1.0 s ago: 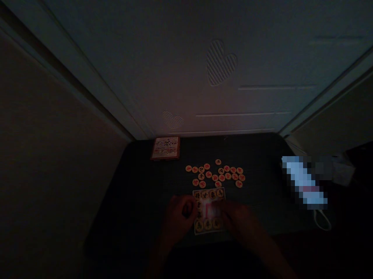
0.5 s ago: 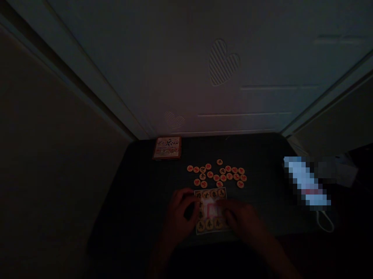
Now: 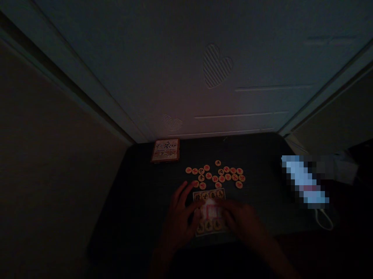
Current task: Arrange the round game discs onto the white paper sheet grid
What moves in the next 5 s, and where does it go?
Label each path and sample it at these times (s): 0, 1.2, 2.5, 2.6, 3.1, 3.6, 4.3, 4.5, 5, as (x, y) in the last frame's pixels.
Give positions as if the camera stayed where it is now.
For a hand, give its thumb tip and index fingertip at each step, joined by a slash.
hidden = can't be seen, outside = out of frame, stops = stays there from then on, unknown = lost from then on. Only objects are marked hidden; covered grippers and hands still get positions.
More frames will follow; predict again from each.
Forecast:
round game disc with dark character: (202, 178) (201, 178) (205, 196) hidden hidden hidden hidden hidden (207, 205)
left hand: (196, 210)/(205, 203) (199, 180)/(201, 178) (207, 197)/(210, 188) (208, 204)/(212, 195) (209, 209)/(209, 208) (213, 215)/(217, 209) (208, 209)/(212, 204) (208, 208)/(212, 204) (206, 207)/(208, 197)
right hand: (226, 212)/(214, 201) (248, 193)/(246, 191) (248, 193)/(245, 191) stops

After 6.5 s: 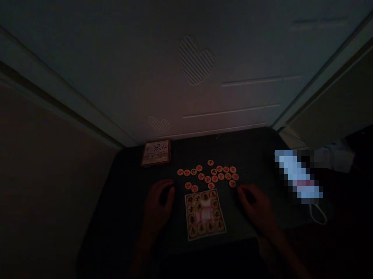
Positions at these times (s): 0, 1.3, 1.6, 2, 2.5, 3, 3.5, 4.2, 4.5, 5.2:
round game disc with dark character: (210, 163) (210, 163) (210, 163) (210, 163) (211, 163) (207, 174) (208, 210) (209, 215) stops
left hand: (173, 189)/(173, 184) (178, 191)/(182, 187) (178, 190)/(181, 187) (178, 190)/(181, 187) (178, 190)/(181, 187) (178, 190)/(181, 187) (178, 190)/(181, 187) (175, 190)/(178, 188) (197, 220)/(202, 215) (209, 220)/(215, 217)
right hand: (240, 191)/(237, 191) (218, 173)/(214, 171) (216, 171)/(210, 168) (220, 169)/(213, 168) (211, 166)/(211, 164) (207, 180)/(206, 176) (211, 218)/(207, 217) (218, 215)/(212, 213) (228, 208)/(223, 204) (227, 207)/(221, 205)

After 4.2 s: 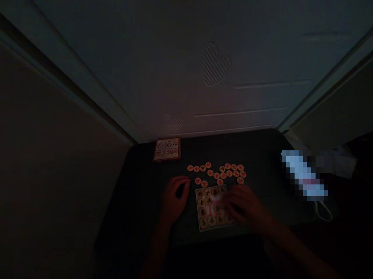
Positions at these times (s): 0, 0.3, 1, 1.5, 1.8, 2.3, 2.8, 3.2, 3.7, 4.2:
left hand: (187, 184)/(189, 182) (209, 211)/(213, 207) (219, 212)/(225, 210) (220, 212)/(225, 209) (218, 212)/(224, 210) (208, 214)/(217, 209) (202, 215)/(211, 211) (198, 214)/(208, 208) (198, 213)/(208, 207) (189, 186)/(194, 182)
right hand: (228, 208)/(222, 205) (237, 202)/(232, 198) stops

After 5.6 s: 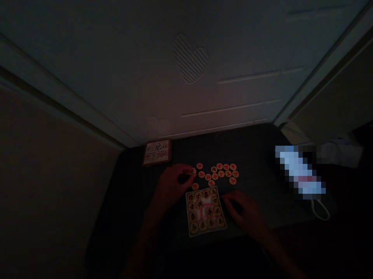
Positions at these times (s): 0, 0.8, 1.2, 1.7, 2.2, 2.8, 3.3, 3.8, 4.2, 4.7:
round game disc with dark character: (193, 170) (196, 183) (200, 190) (207, 197) (207, 201) hidden hidden hidden hidden hidden
left hand: (193, 176)/(193, 171) (199, 188)/(200, 182) (201, 192)/(202, 188) (206, 201)/(210, 195) (207, 205)/(211, 203) (208, 204)/(209, 203) (208, 204)/(209, 202) (208, 203)/(209, 201) (208, 204)/(208, 201) (205, 202)/(208, 200)

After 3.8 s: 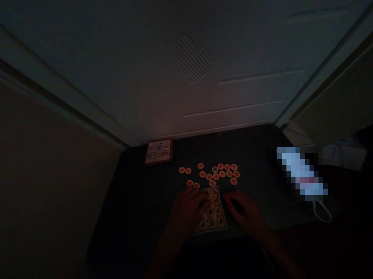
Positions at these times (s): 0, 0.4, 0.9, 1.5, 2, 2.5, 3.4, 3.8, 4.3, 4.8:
round game disc with dark character: (215, 169) (215, 169) (215, 169) (215, 169) (215, 169) (215, 169) (214, 167) (214, 168) (215, 189) (205, 206)
left hand: (209, 203)/(209, 200) (209, 203)/(209, 200) (206, 202)/(209, 200) (207, 201)/(209, 199) (207, 201)/(208, 198) (206, 195)/(207, 192) (217, 171)/(216, 169) (215, 170)/(217, 166) (215, 191)/(214, 185) (204, 206)/(208, 200)
right hand: (227, 202)/(223, 199) (227, 202)/(222, 199) (228, 202)/(223, 199) (228, 202)/(222, 199) (228, 202)/(222, 199) (228, 202)/(222, 201) (229, 202)/(224, 200) (229, 201)/(224, 200) (223, 196)/(218, 188) (208, 207)/(204, 200)

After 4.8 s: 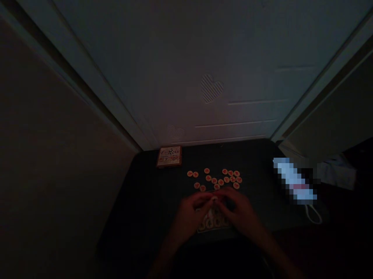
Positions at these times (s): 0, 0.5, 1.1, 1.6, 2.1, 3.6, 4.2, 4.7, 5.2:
round game disc with dark character: (214, 199) (207, 210) (208, 213) (204, 210) stops
round game disc with red character: (236, 185) (236, 185) (236, 185) (236, 185) (236, 185) (236, 185) (236, 185) (234, 187) (226, 218)
left hand: (213, 202)/(215, 197) (191, 209)/(195, 206) (189, 207)/(193, 204) (196, 218)/(201, 212) (202, 212)/(208, 205) unknown
right hand: (217, 202)/(212, 196) (211, 212)/(206, 211) (210, 214)/(205, 215) (229, 208)/(223, 202) (216, 214)/(210, 210) (232, 202)/(229, 196) (235, 189)/(234, 184) (235, 193)/(234, 187) (231, 226)/(223, 220)

